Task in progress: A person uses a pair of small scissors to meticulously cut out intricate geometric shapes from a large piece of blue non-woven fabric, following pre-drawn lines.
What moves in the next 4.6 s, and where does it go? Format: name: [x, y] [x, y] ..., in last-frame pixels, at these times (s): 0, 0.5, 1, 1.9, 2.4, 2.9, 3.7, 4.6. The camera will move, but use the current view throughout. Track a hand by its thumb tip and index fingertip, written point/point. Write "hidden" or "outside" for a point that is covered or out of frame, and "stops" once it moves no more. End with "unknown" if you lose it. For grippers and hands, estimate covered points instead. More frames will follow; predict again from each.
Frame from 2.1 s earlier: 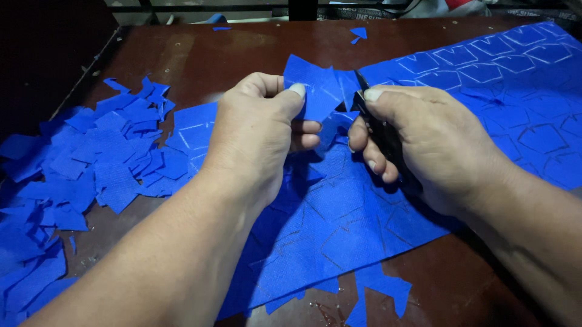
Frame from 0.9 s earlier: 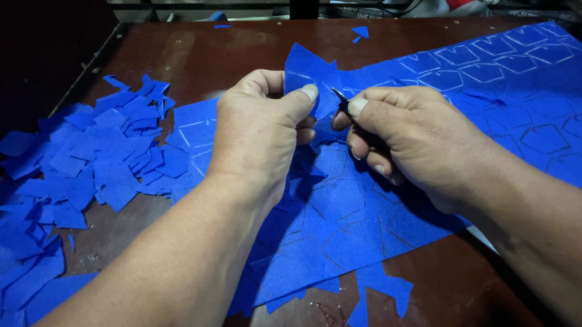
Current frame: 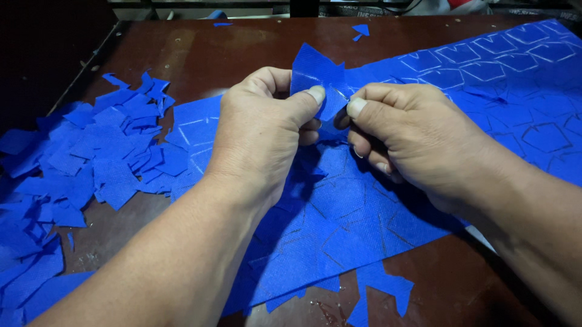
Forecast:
small black scissors: [371, 140] [388, 126] [393, 129] [369, 137] [369, 139] [370, 136] [363, 126] [370, 132]
small blue fabric piece: [320, 84] [325, 87] [335, 83] [330, 80] [334, 82] [327, 72] stops
left hand: [323, 88]/[317, 88] [318, 99]/[311, 80] [328, 97]/[311, 110] [318, 74]/[308, 99] [320, 75]/[314, 99] [320, 81]/[307, 94] [330, 92]/[313, 101] [331, 92]/[316, 104]
right hand: [349, 104]/[339, 126] [372, 84]/[351, 106] [379, 66]/[357, 100] [351, 98]/[331, 129] [347, 100]/[334, 130] [351, 94]/[337, 123] [353, 94]/[351, 122] [358, 92]/[357, 127]

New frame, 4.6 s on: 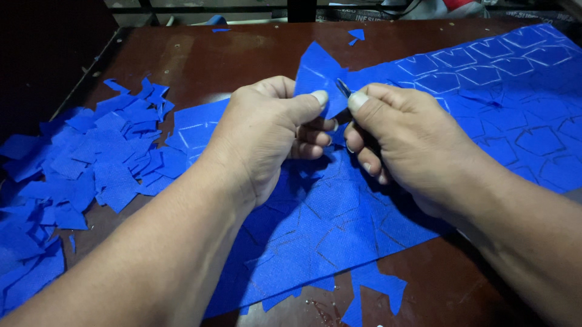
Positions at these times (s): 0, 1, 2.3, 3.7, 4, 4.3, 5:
small black scissors: [364, 134] [362, 142] [360, 144] [366, 110] [385, 129] [379, 137] [369, 138]
left hand: [326, 95]/[311, 107] [306, 84]/[298, 100] [312, 87]/[309, 98] [328, 94]/[318, 103] [310, 96]/[300, 98] [313, 100]/[306, 101] [321, 89]/[312, 94]
right hand: [352, 95]/[351, 130] [342, 102]/[328, 131] [338, 108]/[326, 137] [340, 129]/[345, 128] [378, 77]/[344, 104] [364, 94]/[344, 104] [352, 99]/[331, 123]

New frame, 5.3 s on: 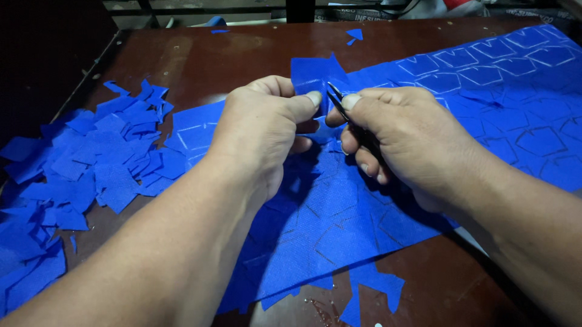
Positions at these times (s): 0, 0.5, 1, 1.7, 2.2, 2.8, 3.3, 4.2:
small black scissors: [364, 136] [361, 138] [361, 136] [384, 133] [365, 138] [365, 138] [365, 140] [372, 138]
small blue fabric piece: [316, 84] [323, 80] [322, 79] [318, 87] [320, 88] [317, 88] [323, 91] [321, 94]
left hand: [321, 95]/[299, 101] [330, 95]/[301, 114] [333, 95]/[306, 113] [311, 103]/[313, 95] [315, 87]/[315, 99] [310, 85]/[311, 99] [317, 86]/[311, 108] [313, 88]/[314, 100]
right hand: [347, 100]/[328, 121] [343, 99]/[342, 125] [347, 103]/[342, 118] [368, 93]/[342, 107] [346, 103]/[326, 127] [346, 100]/[325, 127] [342, 102]/[329, 129] [352, 95]/[339, 119]

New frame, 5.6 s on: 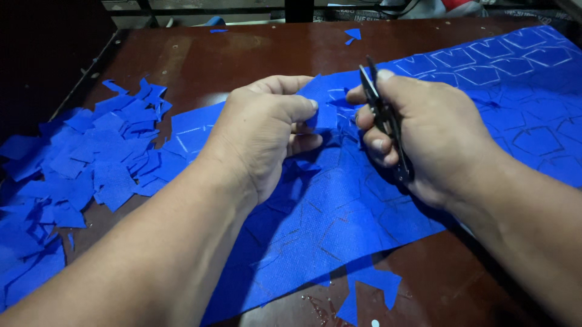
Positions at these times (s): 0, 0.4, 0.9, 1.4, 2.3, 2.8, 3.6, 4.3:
small black scissors: [386, 120] [386, 123] [375, 129] [371, 137] [337, 128] [319, 133] [292, 153] [308, 160]
large blue fabric sheet with drawn outlines: [366, 177] [366, 177] [366, 177] [366, 177] [366, 177] [366, 177] [323, 167] [340, 171]
small blue fabric piece: [318, 102] [281, 90] [172, 55] hidden hidden hidden hidden hidden
left hand: [316, 109]/[321, 90] [281, 106]/[277, 78] [167, 45]/[180, 57] [135, 113]/[130, 91] [172, 137]/[164, 127] [242, 178]/[194, 166] [193, 158]/[194, 158] [211, 117]/[198, 98]
right hand: [378, 73]/[351, 95] [380, 69]/[354, 90] [367, 79]/[344, 97] [356, 88]/[339, 101] [308, 153]/[315, 126] [308, 148]/[309, 122] [301, 162]/[275, 134] [306, 165]/[271, 133]

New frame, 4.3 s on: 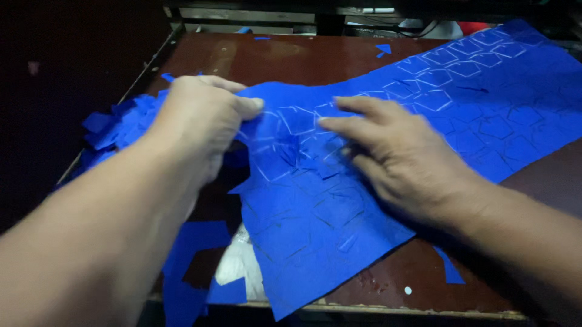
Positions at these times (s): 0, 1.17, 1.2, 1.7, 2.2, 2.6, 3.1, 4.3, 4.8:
small black scissors: [351, 148] [438, 104] [426, 110] [419, 107] [349, 223] [344, 208] [399, 110] [360, 221] [358, 223]
large blue fabric sheet with drawn outlines: [391, 150] [401, 126] [396, 124] [395, 125] [386, 125] [379, 122] [372, 114] [372, 139] [373, 136]
left hand: [266, 105]/[256, 89] [269, 80]/[254, 87] [266, 69]/[249, 79] [283, 120]/[273, 117] [277, 116]/[261, 109] [285, 119]/[266, 113] [289, 154]/[281, 143] [318, 142]/[282, 132] [324, 141]/[293, 142]
right hand: [348, 152]/[320, 121] [429, 112]/[409, 81] [427, 117]/[404, 84] [416, 108]/[403, 79] [322, 157]/[298, 197] [321, 154]/[302, 180] [398, 114]/[413, 121] [342, 162]/[326, 190] [344, 165]/[329, 193]

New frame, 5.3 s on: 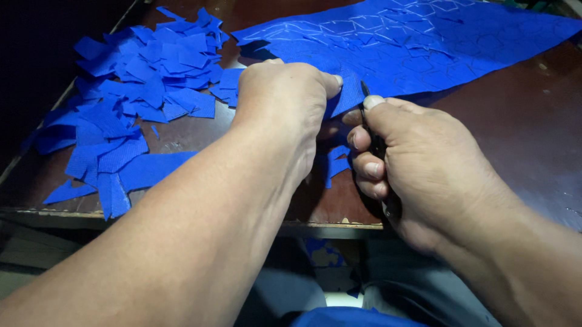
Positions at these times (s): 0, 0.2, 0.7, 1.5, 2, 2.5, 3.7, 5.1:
small black scissors: [378, 150] [381, 147] [380, 139] [377, 139] [393, 154] [403, 58] [352, 100] [349, 71]
large blue fabric sheet with drawn outlines: [400, 50] [398, 51] [394, 53] [394, 54] [393, 53] [379, 56] [405, 53] [405, 25]
left hand: [341, 82]/[306, 77] [344, 82]/[307, 79] [347, 85]/[310, 84] [347, 85]/[316, 84] [331, 88]/[310, 81] [297, 89]/[298, 82] [280, 48]/[271, 41] [276, 25]/[258, 25]
right hand: [366, 102]/[353, 119] [369, 96]/[367, 121] [369, 92]/[373, 116] [364, 88]/[374, 108] [376, 114]/[349, 145] [406, 66]/[409, 59] [327, 53]/[318, 80] [329, 28]/[312, 54]

